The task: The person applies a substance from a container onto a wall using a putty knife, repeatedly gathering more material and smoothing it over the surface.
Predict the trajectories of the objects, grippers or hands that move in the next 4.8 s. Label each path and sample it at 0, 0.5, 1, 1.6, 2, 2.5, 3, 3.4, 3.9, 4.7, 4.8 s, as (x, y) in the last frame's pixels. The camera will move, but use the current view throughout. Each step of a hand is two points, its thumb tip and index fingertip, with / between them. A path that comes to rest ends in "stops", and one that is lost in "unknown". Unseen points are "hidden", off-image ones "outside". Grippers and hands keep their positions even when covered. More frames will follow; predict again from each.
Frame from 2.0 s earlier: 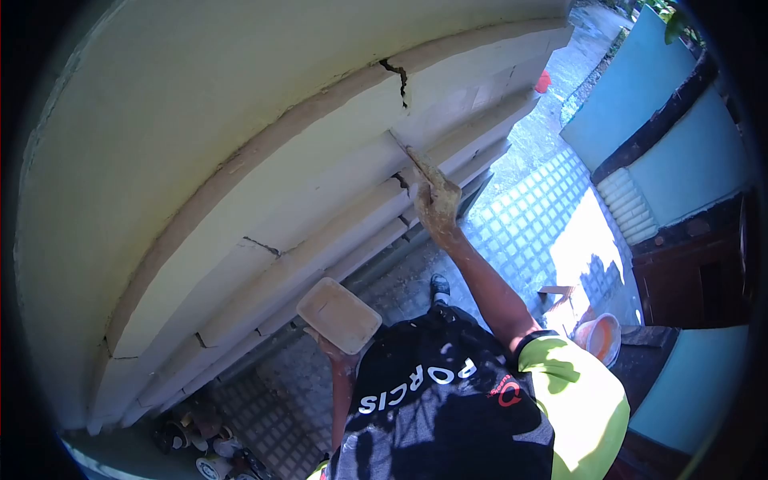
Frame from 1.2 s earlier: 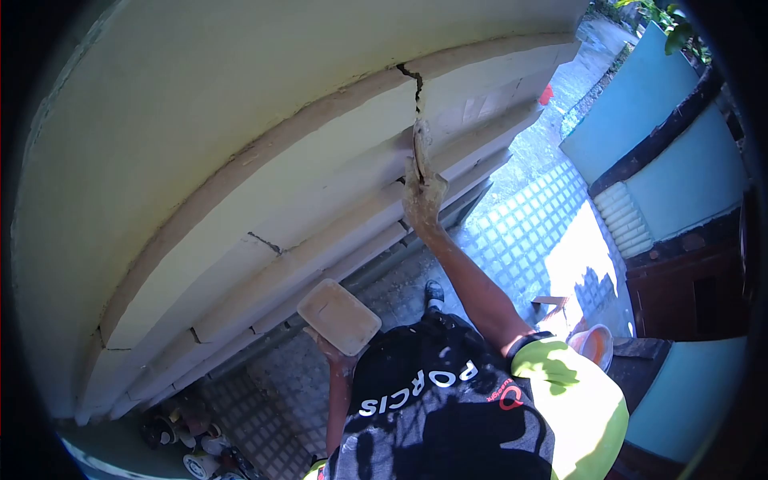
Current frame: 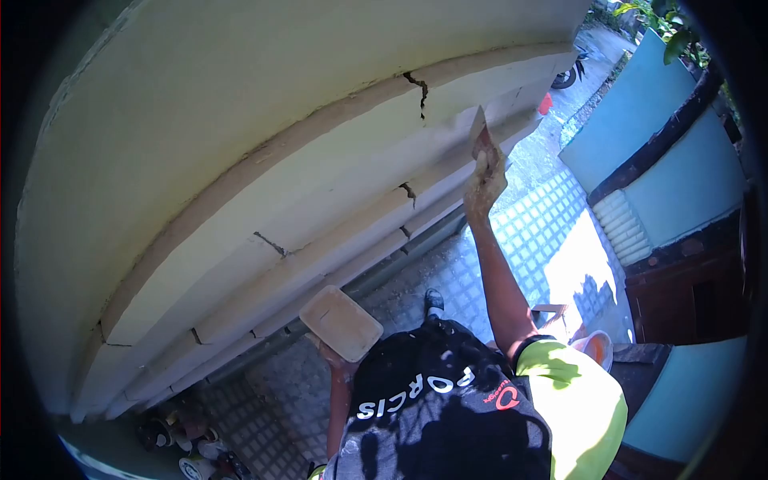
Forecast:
rectangular plastic putty container: (342, 323) (337, 324) (334, 324) (337, 325) (328, 334) (329, 331) stops
wide red putty knife: (480, 133) (461, 140) (446, 150) (431, 152) (450, 153) (407, 179) (401, 176) (458, 136) (473, 124) (396, 184) (454, 146)
left hand: (306, 336)/(328, 306) (301, 337)/(322, 307) (304, 339)/(319, 308) (302, 340)/(323, 307) (295, 349)/(314, 319) (296, 343)/(315, 316) (302, 342)/(325, 313) (301, 345)/(314, 319) (300, 345)/(320, 316) stops
right hand: (482, 153)/(487, 142) (466, 158)/(469, 143) (449, 170)/(455, 148) (438, 174)/(443, 152) (446, 176)/(454, 157) (409, 202)/(411, 178) (425, 192)/(425, 171) (453, 153)/(460, 134) (470, 133)/(477, 115) (413, 201)/(415, 180) (454, 171)/(461, 154)

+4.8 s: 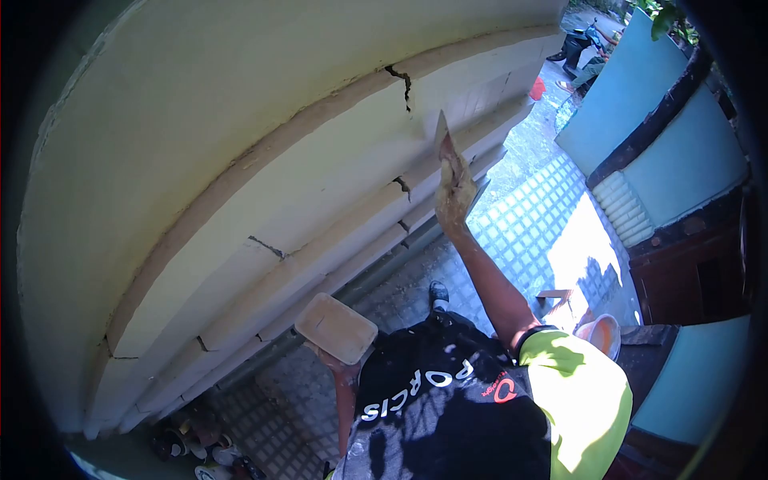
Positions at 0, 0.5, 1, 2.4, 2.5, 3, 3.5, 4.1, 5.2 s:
rectangular plastic putty container: (336, 329) (341, 325) (346, 320) (344, 322) (344, 323) (344, 324) (345, 326) (344, 324) (387, 293)
wide red putty knife: (444, 137) (451, 135) (414, 166) (432, 134) (405, 142) (414, 144) (410, 143) (430, 134) (441, 124)
left hand: (308, 343)/(322, 316) (309, 338)/(324, 310) (314, 334)/(333, 306) (311, 340)/(329, 308) (311, 340)/(329, 308) (312, 341)/(331, 311) (315, 341)/(336, 314) (311, 339)/(330, 309) (354, 306)/(370, 279)
right hand: (446, 161)/(452, 144) (454, 159)/(456, 145) (428, 188)/(424, 167) (424, 160)/(429, 135) (401, 176)/(399, 149) (409, 170)/(410, 149) (408, 170)/(411, 144) (428, 153)/(437, 130) (452, 158)/(445, 131)

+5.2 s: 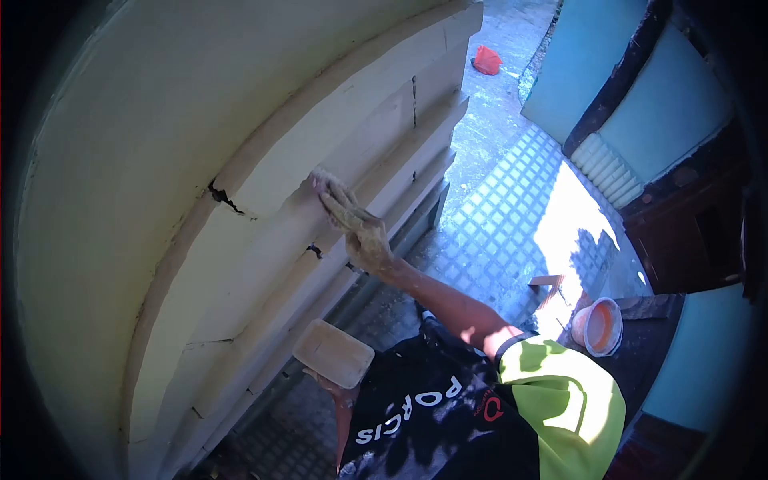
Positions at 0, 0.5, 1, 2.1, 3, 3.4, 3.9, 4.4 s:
rectangular plastic putty container: (334, 354) (347, 339) (340, 350) (309, 367) (373, 407) (374, 413) (338, 420) (309, 430)
wide red putty knife: (326, 187) (340, 168) (376, 146) (314, 376) (364, 431) (372, 424) (336, 449) (321, 465)
left hand: (303, 373)/(316, 341) (317, 355)/(340, 322) (307, 368)/(330, 331) (282, 375)/(303, 356) (342, 424)/(360, 397) (344, 432)/(356, 403) (319, 442)/(332, 415) (291, 454)/(299, 421)
right hand: (350, 221)/(330, 197) (355, 205)/(337, 170) (381, 172)/(382, 154) (313, 381)/(316, 356) (377, 429)/(360, 421) (371, 426)/(361, 407) (345, 448)/(331, 439) (320, 466)/(303, 450)

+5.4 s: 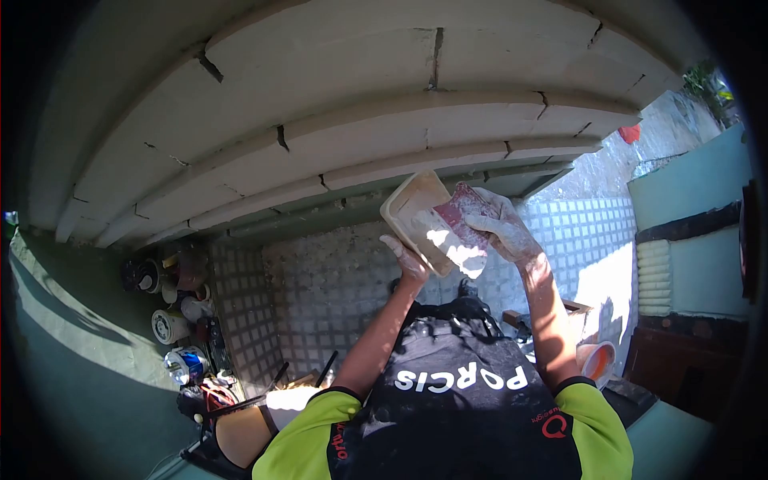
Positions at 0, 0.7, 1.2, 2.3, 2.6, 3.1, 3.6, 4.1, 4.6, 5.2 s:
rectangular plastic putty container: (422, 221) (397, 256) (422, 213) (437, 182) (432, 180) (422, 182) (413, 183) (411, 184) (420, 180) (432, 179)
wide red putty knife: (462, 223) (536, 194) (574, 71) (601, 77) (563, 66) (555, 71) (592, 79) (610, 85) (596, 83) (607, 85)
left hand: (376, 235)/(400, 209) (357, 259)/(383, 239) (388, 217)/(408, 198) (403, 172)/(425, 163) (395, 170)/(422, 162) unknown
right hand: (468, 219)/(459, 192) (539, 202)/(540, 190) (574, 96)/(578, 75) (600, 90)/(604, 82) (574, 85)/(579, 74) (564, 92)/(569, 82) (592, 90)/(596, 85) (608, 91)/(611, 91) (595, 94)/(598, 92) (603, 92)/(607, 88)

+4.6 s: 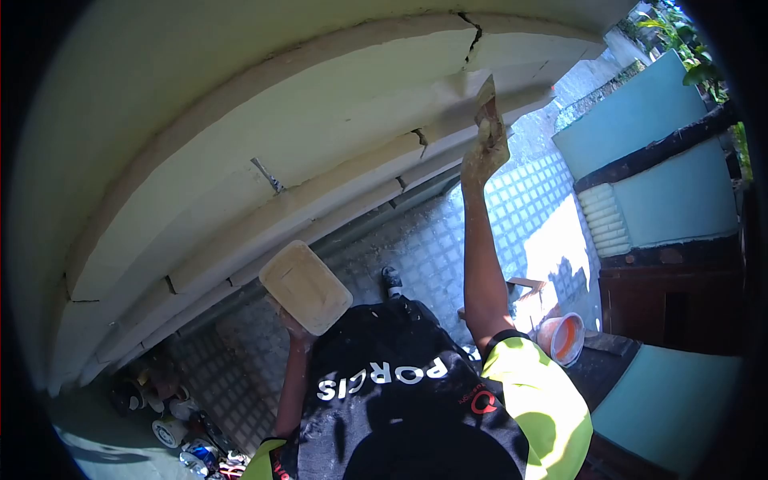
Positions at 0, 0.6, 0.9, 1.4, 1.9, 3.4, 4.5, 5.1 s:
rectangular plastic putty container: (306, 287) (317, 281) (323, 278) (332, 273) (335, 271) (323, 264) (287, 289) (292, 288)
wide red putty knife: (486, 102) (502, 95) (441, 115) (456, 109) (449, 115) (393, 203) (441, 160) (475, 115)
right hand: (484, 120)/(490, 111) (497, 108)/(503, 97) (459, 134)/(461, 120) (469, 124)/(469, 112) (461, 130)/(462, 118) (403, 202)/(411, 182) (445, 171)/(450, 160) (468, 131)/(473, 124)

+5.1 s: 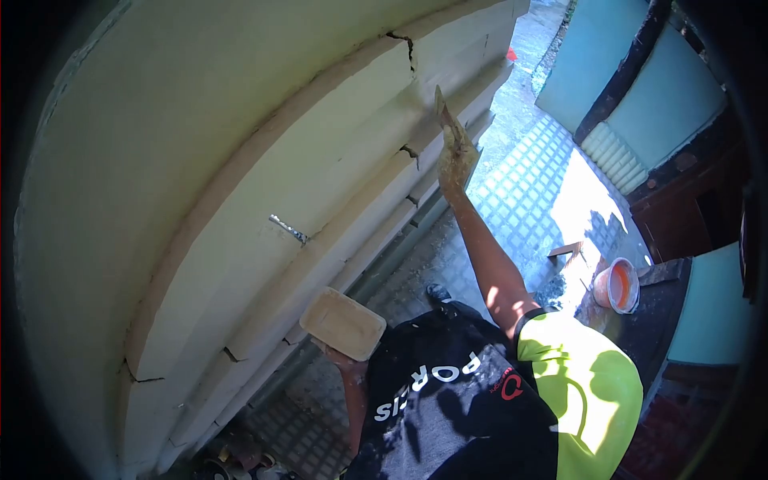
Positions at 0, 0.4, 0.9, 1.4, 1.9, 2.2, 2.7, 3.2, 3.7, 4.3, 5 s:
wide red putty knife: (444, 113) (438, 127) (454, 117) (450, 113) (454, 113) (449, 120) (413, 122) (416, 118) (409, 121) (423, 111) (415, 120)
right hand: (444, 129)/(446, 121) (444, 138)/(449, 132) (464, 109)/(460, 107) (459, 105)/(460, 106) (459, 109)/(455, 105) (452, 113)/(450, 109) (419, 124)/(422, 118) (422, 131)/(425, 119) (408, 136)/(407, 120) (427, 127)/(427, 114) (419, 140)/(418, 123)

